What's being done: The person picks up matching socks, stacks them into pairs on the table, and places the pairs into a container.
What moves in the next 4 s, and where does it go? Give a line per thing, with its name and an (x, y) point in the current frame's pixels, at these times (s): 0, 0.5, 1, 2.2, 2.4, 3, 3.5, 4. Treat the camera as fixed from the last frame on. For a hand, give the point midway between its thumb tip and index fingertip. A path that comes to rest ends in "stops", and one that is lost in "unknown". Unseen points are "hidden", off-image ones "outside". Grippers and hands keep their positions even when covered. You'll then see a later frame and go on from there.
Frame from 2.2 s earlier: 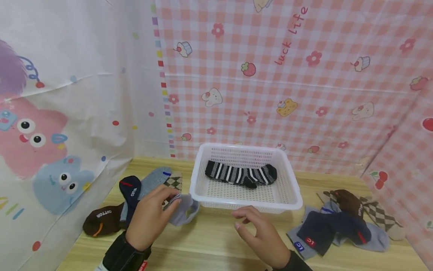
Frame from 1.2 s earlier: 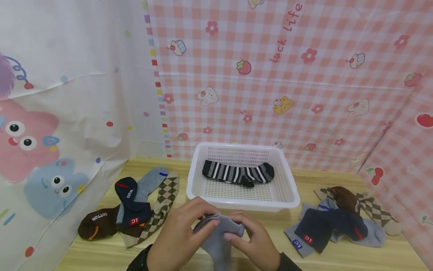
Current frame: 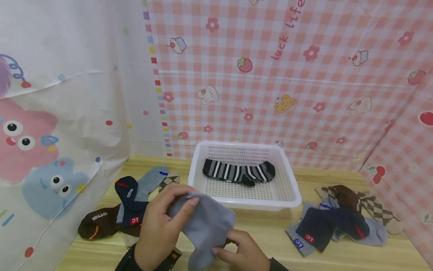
plain gray sock: (206, 224) (207, 214) (222, 238) (226, 247) (227, 248) (231, 249) stops
left hand: (197, 193) (188, 194) (193, 217) (214, 246) (214, 249) (214, 229) stops
right hand: (212, 238) (235, 223) (248, 230) (241, 257) (243, 255) (268, 229) (303, 201) (303, 200)

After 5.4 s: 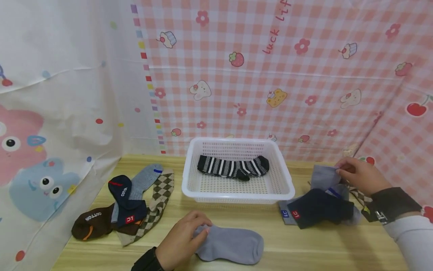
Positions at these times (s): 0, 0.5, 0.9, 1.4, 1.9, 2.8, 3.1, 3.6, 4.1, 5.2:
plain gray sock: (327, 181) (324, 165) (320, 160) (312, 169) (258, 212) (222, 233) (217, 233) (209, 224) (199, 213) (214, 230)
left hand: (211, 224) (212, 224) (213, 224) (215, 221) (221, 208) (221, 216) (217, 213) (207, 205) (184, 191) (188, 204)
right hand: (327, 169) (338, 150) (337, 142) (319, 146) (266, 182) (224, 212) (221, 217) (215, 219) (218, 218) (247, 221)

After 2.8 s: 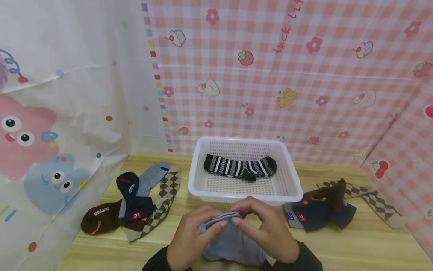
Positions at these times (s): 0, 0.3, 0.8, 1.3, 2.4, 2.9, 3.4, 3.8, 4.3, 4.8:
plain gray sock: (229, 235) (224, 234) (217, 226) (209, 213) (221, 231) (226, 241) (225, 241) (219, 243) (220, 242) (225, 243)
left hand: (227, 216) (223, 214) (213, 205) (190, 190) (194, 203) (199, 215) (196, 215) (214, 224) (210, 232) (206, 228)
right hand: (231, 213) (227, 217) (221, 219) (223, 218) (253, 222) (255, 235) (255, 238) (226, 233) (230, 239) (246, 243)

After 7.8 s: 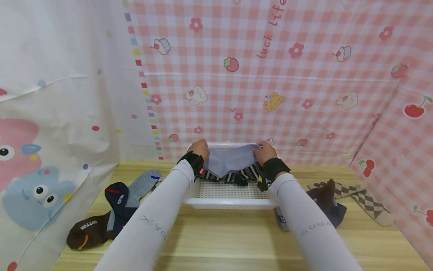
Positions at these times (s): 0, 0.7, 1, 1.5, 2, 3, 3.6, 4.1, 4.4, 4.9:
plain gray sock: (230, 160) (230, 170) stops
beige argyle sock: (148, 196) (148, 196) (148, 196) (148, 196) (151, 199) (155, 203) (159, 205) (159, 202) (151, 216) (195, 252)
left hand: (206, 149) (209, 159) (215, 165) (216, 165) (210, 150) (156, 199) (159, 195) (163, 192) (165, 196) (200, 232)
right hand: (254, 147) (250, 160) (242, 167) (241, 170) (238, 153) (230, 196) (226, 209) (225, 212) (222, 215) (214, 225)

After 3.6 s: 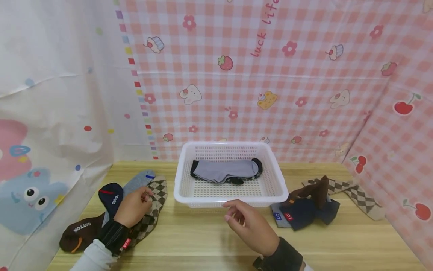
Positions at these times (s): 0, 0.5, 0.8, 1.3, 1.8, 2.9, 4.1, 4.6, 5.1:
beige argyle sock: (154, 205) (155, 203) (152, 217) (193, 249) (204, 257) (218, 234) (216, 263) (215, 256) (219, 256)
left hand: (154, 195) (158, 192) (160, 196) (196, 230) (205, 234) (211, 236) (192, 256) (192, 247) (195, 236)
right hand: (222, 208) (221, 210) (218, 213) (210, 224) (208, 240) (236, 219) (243, 257) (241, 252) (247, 238)

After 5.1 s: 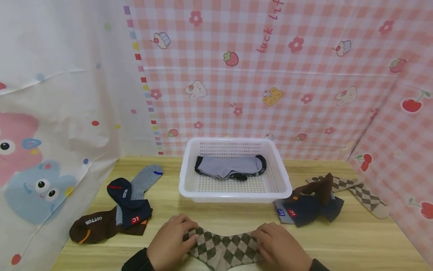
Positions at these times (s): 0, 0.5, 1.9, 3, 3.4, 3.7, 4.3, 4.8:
beige argyle sock: (355, 186) (355, 186) (347, 184) (349, 178) (344, 169) (330, 163) (269, 196) (231, 236)
left hand: (199, 230) (206, 216) (214, 220) (215, 220) (216, 220) (215, 220) (221, 216) (224, 220)
right hand: (250, 233) (318, 181) (348, 180) (349, 166) (342, 152) (331, 145) (265, 173) (223, 208)

